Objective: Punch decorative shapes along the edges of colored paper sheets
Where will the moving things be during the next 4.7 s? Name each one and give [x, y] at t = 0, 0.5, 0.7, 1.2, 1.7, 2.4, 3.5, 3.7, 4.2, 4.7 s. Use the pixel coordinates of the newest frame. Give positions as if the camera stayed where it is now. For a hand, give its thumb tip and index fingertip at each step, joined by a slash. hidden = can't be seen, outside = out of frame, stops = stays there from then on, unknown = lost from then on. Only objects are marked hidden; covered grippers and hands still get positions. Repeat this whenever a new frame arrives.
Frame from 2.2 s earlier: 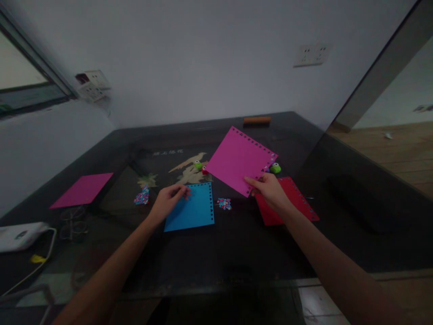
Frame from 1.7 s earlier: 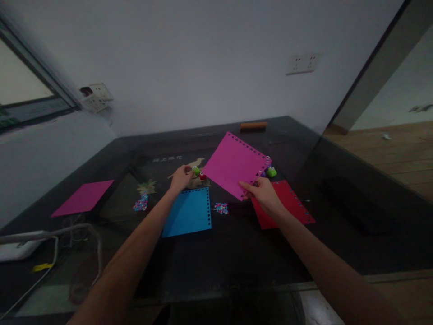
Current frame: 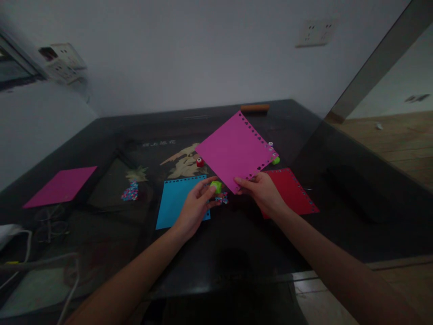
small green craft punch: [216, 187] [222, 192] [222, 192] [223, 195] stops
left hand: [217, 186]/[218, 180] [225, 195]/[222, 188] [225, 196]/[223, 188] [228, 201]/[223, 192] [229, 200]/[224, 192] [225, 195]/[225, 193] stops
right hand: [234, 179]/[235, 177] [234, 179]/[237, 181] [234, 179]/[236, 182] [232, 182]/[235, 184] [229, 186]/[233, 185] [228, 185]/[233, 190] stops

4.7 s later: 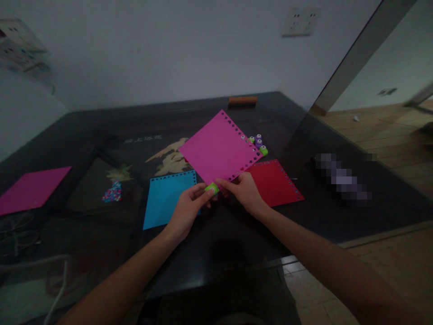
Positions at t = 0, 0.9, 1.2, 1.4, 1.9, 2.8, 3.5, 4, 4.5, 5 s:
pink paper sheet with punched edges: [220, 149] [220, 148] [220, 149] [219, 150] [221, 150] [222, 150] [226, 166] [225, 166] [223, 166] [222, 163]
left hand: [215, 189]/[217, 187] [216, 190]/[217, 187] [216, 190]/[217, 187] [216, 190]/[217, 186] [216, 190]/[216, 186] [216, 191]/[216, 185] [216, 189]/[216, 185] [218, 191]/[218, 187] [215, 190]/[215, 185] [217, 200]/[216, 186]

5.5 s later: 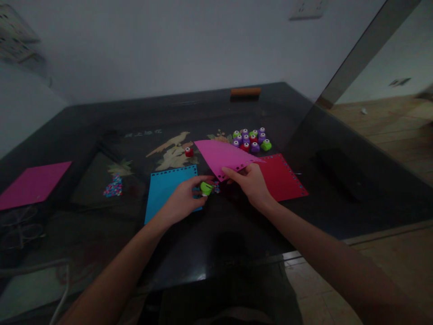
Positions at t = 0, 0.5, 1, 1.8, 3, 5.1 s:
pink paper sheet with punched edges: [225, 156] [225, 157] [223, 162] [214, 163] [279, 135] [288, 155]
small green craft punch: [206, 189] [205, 189] [198, 177] [181, 163] [192, 167] [230, 144]
left hand: [207, 199]/[216, 181] [204, 198]/[214, 181] [204, 182]/[204, 172] [175, 156]/[186, 159] [196, 171]/[196, 160] [230, 148]/[233, 142]
right hand: [222, 170]/[227, 176] [222, 170]/[226, 177] [223, 169]/[226, 171] [229, 184]/[227, 183] [293, 146]/[291, 144] [306, 158]/[301, 155]

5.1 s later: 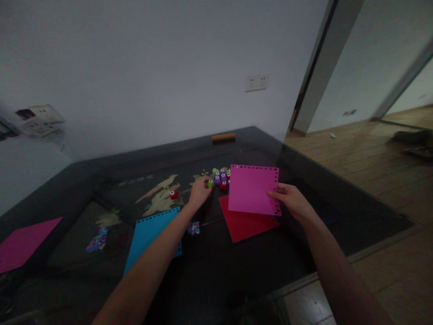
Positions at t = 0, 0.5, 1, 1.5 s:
pink paper sheet with punched edges: [253, 190] [252, 191] [239, 207] [242, 208]
left hand: [211, 187]/[213, 181] [209, 186]/[209, 176] [220, 210]/[220, 213] [221, 211]/[222, 211]
right hand: [266, 192]/[264, 189] [264, 192]/[262, 188] [252, 202]/[249, 199] [254, 199]/[255, 196]

